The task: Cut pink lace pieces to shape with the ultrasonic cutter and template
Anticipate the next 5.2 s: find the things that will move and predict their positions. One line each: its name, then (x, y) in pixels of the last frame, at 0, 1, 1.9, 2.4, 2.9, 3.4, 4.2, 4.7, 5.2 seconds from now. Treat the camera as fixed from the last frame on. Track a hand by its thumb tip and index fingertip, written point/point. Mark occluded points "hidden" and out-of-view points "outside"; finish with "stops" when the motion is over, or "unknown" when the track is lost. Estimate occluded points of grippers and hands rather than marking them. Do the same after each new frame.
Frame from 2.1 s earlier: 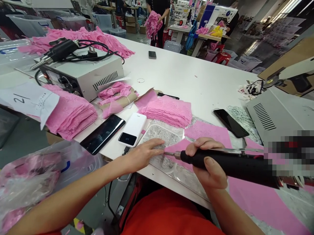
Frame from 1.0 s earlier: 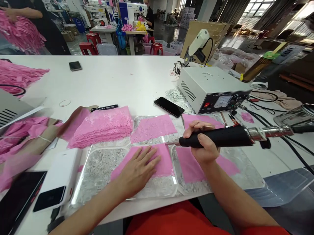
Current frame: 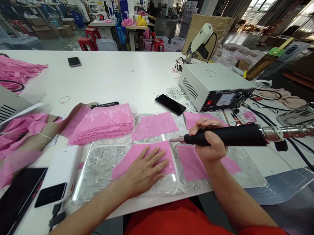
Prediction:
black ultrasonic cutter handpiece: (228, 136) (221, 136) (166, 134) (165, 137) (161, 137) (164, 140) (153, 149) (149, 152) (134, 167)
left hand: (164, 175)/(169, 161) (166, 178)/(170, 163) (135, 184)/(139, 170) (136, 184)/(138, 170) (136, 184)/(138, 170) (127, 193)/(131, 178) (117, 200)/(120, 186) stops
right hand: (206, 133)/(203, 127) (200, 134)/(199, 132) (148, 133)/(148, 129) (148, 136)/(146, 131) (144, 137)/(145, 134) (148, 138)/(147, 134) (137, 149)/(135, 146) (133, 152)/(133, 150) (118, 166)/(119, 161)

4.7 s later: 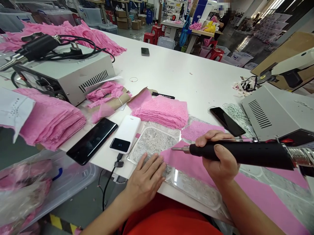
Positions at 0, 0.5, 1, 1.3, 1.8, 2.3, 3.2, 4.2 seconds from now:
black ultrasonic cutter handpiece: (244, 153) (230, 158) (229, 156) (289, 156) (278, 154) (280, 154) (308, 163) outside
left hand: (161, 175)/(167, 165) (162, 176)/(167, 165) (161, 175)/(167, 165) (163, 173)/(170, 163) (168, 176)/(171, 160) (168, 175)/(172, 160) (167, 175)/(172, 159) (165, 174)/(173, 158)
right hand: (215, 145)/(214, 143) (202, 149)/(201, 145) (202, 148)/(202, 145) (254, 144)/(252, 141) (245, 143)/(243, 140) (247, 143)/(247, 141) (269, 150)/(267, 148) (305, 173)/(300, 168)

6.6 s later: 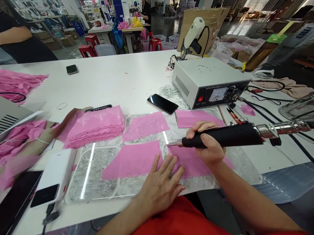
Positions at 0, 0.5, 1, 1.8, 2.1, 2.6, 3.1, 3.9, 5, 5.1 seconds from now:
black ultrasonic cutter handpiece: (224, 136) (235, 143) (231, 143) (234, 141) (232, 141) (239, 144) (240, 148) (289, 139) (255, 138) (255, 137)
left hand: (183, 186)/(184, 168) (183, 199)/(185, 184) (184, 200)/(186, 185) (185, 203)/(190, 184) (186, 204)/(191, 184) (186, 205)/(190, 187) (187, 205)/(191, 188) (177, 182)/(183, 170) (180, 182)/(182, 165) (179, 181)/(182, 165)
right hand: (201, 135)/(200, 132) (213, 144)/(208, 138) (207, 143)/(203, 140) (211, 143)/(206, 138) (210, 144)/(204, 139) (215, 148)/(208, 143) (218, 156)/(208, 148) (257, 135)/(251, 132) (226, 136)/(224, 134) (226, 135)/(224, 133)

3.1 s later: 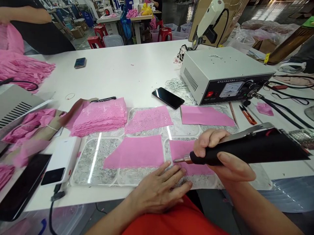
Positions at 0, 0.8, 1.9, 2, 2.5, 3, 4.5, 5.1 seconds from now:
black ultrasonic cutter handpiece: (250, 148) (311, 144) (266, 141) (265, 140) (289, 143) (288, 144) outside outside
left hand: (184, 201)/(190, 185) (175, 178)/(183, 166) (178, 177)/(183, 162) (178, 177)/(183, 162) (176, 176)/(182, 161) (176, 176)/(182, 161) (176, 175)/(182, 160) (175, 173)/(181, 159)
right hand: (222, 155)/(212, 146) (274, 136)/(266, 132) (235, 134)/(233, 132) (235, 134)/(232, 131) (260, 134)/(256, 131) (259, 136)/(255, 131) (297, 140)/(291, 135) (299, 143)/(294, 141)

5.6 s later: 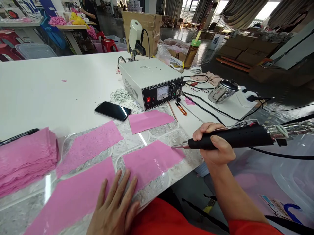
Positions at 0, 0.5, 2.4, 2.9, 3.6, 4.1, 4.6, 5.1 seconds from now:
black ultrasonic cutter handpiece: (232, 138) (241, 140) (209, 147) stops
pink lace piece: (75, 197) (75, 197) (75, 197) (75, 197) (78, 209) (67, 204) outside hidden
pink lace piece: (152, 162) (152, 162) (127, 170) (102, 187) (95, 191) (89, 185) (12, 154) (21, 167)
left hand: (133, 196)/(138, 177) (132, 197)/(137, 177) (97, 168)/(102, 167) (37, 227)/(46, 223) outside outside outside (64, 182)/(65, 186)
right hand: (213, 138)/(209, 134) (220, 138)/(216, 134) (180, 180)/(178, 170) (125, 203)/(116, 199) (114, 206)/(107, 210) (91, 178)/(103, 180) (19, 147)/(20, 152) (92, 163)/(91, 163)

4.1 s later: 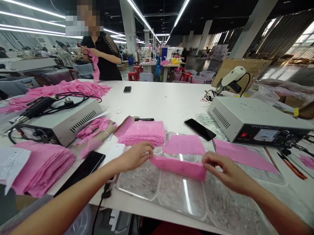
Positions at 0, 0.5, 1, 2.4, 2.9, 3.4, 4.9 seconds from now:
pink lace piece: (178, 167) (147, 124) hidden hidden hidden hidden hidden
pink lace piece: (178, 166) (148, 123) (145, 131) stops
pink lace piece: (184, 144) (184, 144) (185, 143) (188, 147) (184, 148) (180, 148) (183, 165)
left hand: (152, 154)/(152, 158) (130, 124)/(129, 127) (165, 152)/(163, 155) (167, 154)/(166, 150) unknown
right hand: (203, 163)/(205, 170) (166, 122)/(165, 125) (184, 153)/(182, 152) (170, 153)/(170, 157) unknown

